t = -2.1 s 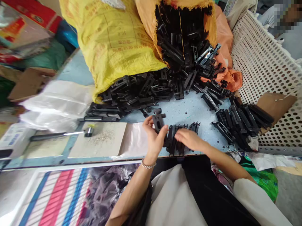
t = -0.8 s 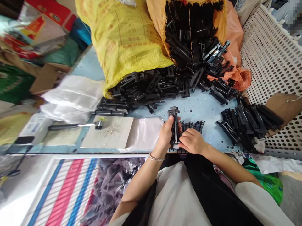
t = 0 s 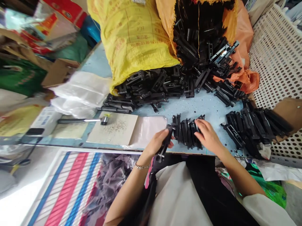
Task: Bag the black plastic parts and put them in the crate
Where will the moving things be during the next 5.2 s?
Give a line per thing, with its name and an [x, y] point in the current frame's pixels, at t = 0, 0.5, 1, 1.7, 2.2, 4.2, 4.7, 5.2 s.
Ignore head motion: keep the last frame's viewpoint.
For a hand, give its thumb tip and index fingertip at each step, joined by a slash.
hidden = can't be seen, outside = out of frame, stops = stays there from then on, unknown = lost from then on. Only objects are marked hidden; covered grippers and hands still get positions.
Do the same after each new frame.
black plastic part: [164, 143] [177, 127] [160, 142] hidden hidden hidden hidden hidden
black plastic part: [185, 132] [185, 132] [185, 132] [185, 132] [185, 132] [178, 137] [175, 124] [164, 136]
clear plastic bag: [150, 132] [150, 132] [148, 130] [134, 156] hidden hidden hidden hidden
left hand: [170, 129]/[174, 139] [156, 135]/[156, 137] [146, 136]/[149, 130] [143, 172]/[152, 159] unknown
right hand: [195, 133]/[191, 124] [185, 135]/[185, 133] [168, 148]/[164, 150] [161, 151]/[156, 152] [180, 116]/[172, 116] [185, 125]/[177, 126] [180, 133]/[179, 134] [166, 142]/[164, 147]

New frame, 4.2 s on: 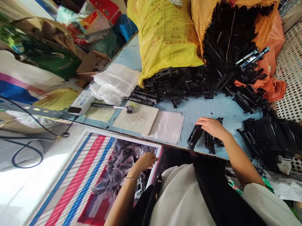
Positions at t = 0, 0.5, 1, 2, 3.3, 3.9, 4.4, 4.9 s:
black plastic part: [195, 136] [195, 122] [182, 133] hidden hidden hidden hidden hidden
black plastic part: [210, 142] [210, 142] [210, 142] [200, 136] [183, 133] [182, 130] [136, 164] hidden
black plastic part: [219, 135] [219, 135] [219, 135] [219, 135] [219, 135] [219, 135] [220, 135] [219, 142]
clear plastic bag: hidden hidden hidden [169, 127] [168, 125] [178, 127] [134, 160] hidden
right hand: [202, 126]/[194, 125] [200, 132]/[197, 133] [184, 139]/[181, 143] [209, 130]/[203, 128] [185, 140]/[182, 142] [185, 141]/[185, 143] [222, 127]/[212, 123] [225, 132]/[218, 129]

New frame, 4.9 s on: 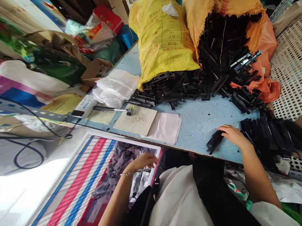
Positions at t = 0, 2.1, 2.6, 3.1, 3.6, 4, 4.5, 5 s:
black plastic part: [215, 142] [160, 143] hidden hidden hidden hidden hidden hidden
black plastic part: hidden hidden hidden hidden [215, 112] [224, 126] [215, 127] [220, 138]
clear plastic bag: [166, 127] [161, 142] hidden hidden hidden hidden hidden hidden
right hand: [222, 133]/[215, 130] [176, 148]/[172, 145] [203, 100]/[207, 93] unknown

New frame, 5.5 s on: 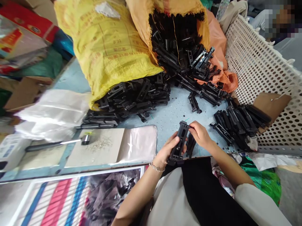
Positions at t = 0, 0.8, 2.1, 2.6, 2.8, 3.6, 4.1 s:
black plastic part: [179, 141] [175, 135] [181, 139] [183, 141] stops
black plastic part: [194, 103] [194, 103] [169, 128] [173, 138] [174, 143] stops
black plastic part: hidden hidden hidden [205, 98] [187, 117] [166, 134] [168, 141]
black plastic part: hidden hidden hidden hidden [182, 96] [182, 96] [175, 102]
left hand: [178, 136]/[186, 137] [175, 129]/[174, 127] [169, 124]/[166, 117] [172, 132]/[171, 126] [177, 126]/[175, 118] [165, 122]/[166, 122] [169, 135]/[167, 132]
right hand: [190, 129]/[189, 130] [183, 120]/[185, 124] [175, 140]/[179, 145] [205, 99]/[205, 99] [188, 114]/[186, 115] [168, 149]/[175, 147] [180, 103]/[177, 97]

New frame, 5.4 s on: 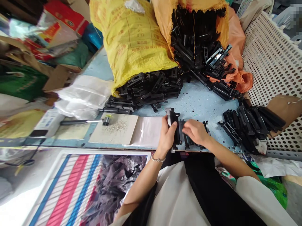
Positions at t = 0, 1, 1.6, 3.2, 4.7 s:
black plastic part: hidden [179, 125] [179, 125] [175, 128] [165, 135]
black plastic part: [173, 126] [170, 129] [166, 130] hidden hidden
clear plastic bag: [149, 131] [149, 131] [151, 131] [127, 189] hidden
left hand: [176, 123]/[173, 117] [164, 130]/[166, 126] [150, 132]/[150, 133] [141, 158]/[141, 159] [143, 141]/[145, 126]
right hand: [180, 132]/[183, 133] [177, 143]/[176, 134] [176, 134]/[170, 141] [182, 118]/[176, 118] [173, 145]/[171, 144]

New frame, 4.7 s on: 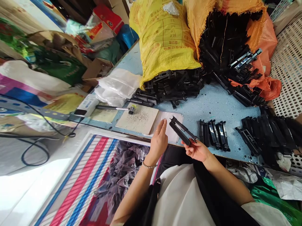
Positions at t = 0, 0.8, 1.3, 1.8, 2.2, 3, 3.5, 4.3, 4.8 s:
black plastic part: [214, 134] [214, 134] [214, 134] [214, 134] [214, 134] [214, 134] [214, 134] [197, 132] [187, 131]
black plastic part: [204, 132] [204, 132] [205, 133] [199, 134] [197, 133] [182, 126] [165, 148] hidden hidden
black plastic part: [183, 131] [187, 129] [162, 167] hidden hidden hidden hidden hidden hidden
clear plastic bag: [168, 126] [183, 126] [164, 165] hidden hidden hidden hidden hidden hidden
clear plastic bag: hidden hidden [167, 126] [167, 126] [168, 126] [180, 125] [165, 147] hidden hidden
left hand: [162, 134]/[166, 119] [179, 142]/[186, 129] [161, 163]/[168, 154] [165, 148]/[163, 155] [173, 127]/[172, 130] [180, 143]/[188, 132] [162, 164]/[176, 156] [174, 125]/[175, 128] [170, 125]/[169, 126]
right hand: [190, 142]/[187, 141] [193, 140]/[191, 141] [200, 135]/[196, 133] [202, 137]/[201, 132] [201, 139]/[201, 139] [185, 133]/[184, 136] [191, 139]/[188, 138] [202, 140]/[202, 136] [191, 137]/[190, 139]

